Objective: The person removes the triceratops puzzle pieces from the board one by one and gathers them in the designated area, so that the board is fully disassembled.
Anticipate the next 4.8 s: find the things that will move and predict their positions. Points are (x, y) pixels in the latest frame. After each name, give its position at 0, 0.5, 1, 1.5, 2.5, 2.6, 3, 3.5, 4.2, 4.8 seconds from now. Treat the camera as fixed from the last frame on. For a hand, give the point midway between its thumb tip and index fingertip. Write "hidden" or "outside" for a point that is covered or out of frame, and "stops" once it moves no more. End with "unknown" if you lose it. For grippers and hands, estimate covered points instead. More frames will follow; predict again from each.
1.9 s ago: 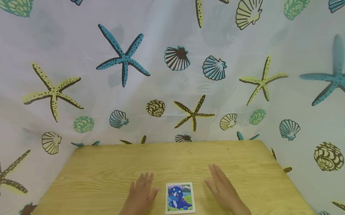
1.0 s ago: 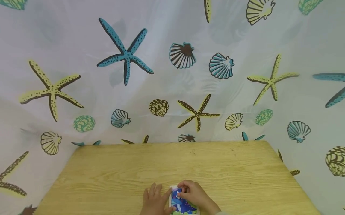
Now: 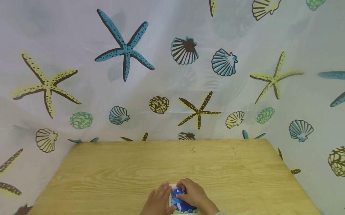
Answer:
puzzle corner piece with pink sky and blue frill: (176, 190) (176, 191) (176, 191) (176, 191) (176, 190) (176, 191) (175, 190) (175, 191) (208, 186) (214, 191)
right hand: (167, 183) (167, 184) (167, 185) (165, 184) (165, 184) (165, 184) (165, 183) (166, 179) (196, 172) (200, 178)

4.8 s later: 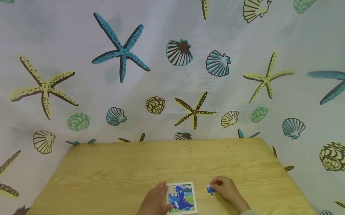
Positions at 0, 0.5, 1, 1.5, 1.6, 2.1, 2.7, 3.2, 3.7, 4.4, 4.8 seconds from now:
puzzle edge piece with sky and dinosaur horn: (180, 189) (180, 189) (179, 189) (180, 188) (180, 188) (181, 187) (183, 184) (217, 180) (224, 188) stops
right hand: (197, 177) (180, 173) (170, 182) (170, 181) (170, 181) (171, 180) (175, 173) (205, 169) (211, 175) (194, 168) (177, 175)

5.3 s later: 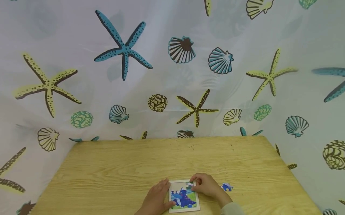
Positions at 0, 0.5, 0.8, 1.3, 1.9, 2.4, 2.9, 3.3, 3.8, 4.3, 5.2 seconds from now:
puzzle corner piece with green mountain: (190, 186) (190, 186) (190, 185) (190, 185) (218, 176) (244, 186) (242, 187) stops
right hand: (180, 177) (180, 177) (180, 178) (180, 175) (206, 165) (228, 173) (226, 174) (210, 165) (174, 175) (167, 185) (169, 183)

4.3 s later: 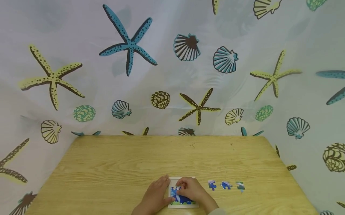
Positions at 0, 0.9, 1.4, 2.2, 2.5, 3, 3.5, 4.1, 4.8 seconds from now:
puzzle edge piece with light blue dinosaur face: (175, 192) (176, 190) (202, 189) (216, 198) stops
right hand: (167, 181) (169, 179) (191, 177) (204, 183) (194, 179) (173, 178) (172, 180) (173, 179) (175, 176)

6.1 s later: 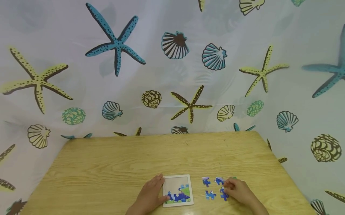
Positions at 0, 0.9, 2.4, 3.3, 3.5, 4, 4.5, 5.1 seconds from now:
puzzle edge piece with green grass and water: (185, 189) (183, 188) (211, 180) (238, 194) stops
right hand: (209, 180) (172, 179) (197, 171) (221, 181) (220, 181) (205, 177) (161, 186) (160, 188)

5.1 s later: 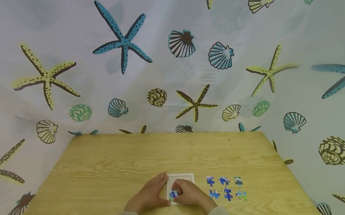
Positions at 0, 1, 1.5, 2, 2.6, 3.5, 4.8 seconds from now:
puzzle corner piece with blue foot and grass: (173, 195) (201, 186) (218, 208) (218, 210) hidden hidden (218, 210)
puzzle edge piece with dark blue dinosaur legs: (182, 196) (182, 196) (182, 196) (182, 196) (181, 195) (181, 195) (230, 207)
right hand: (164, 186) (189, 174) (205, 192) (204, 195) (175, 185) (173, 186) (216, 192)

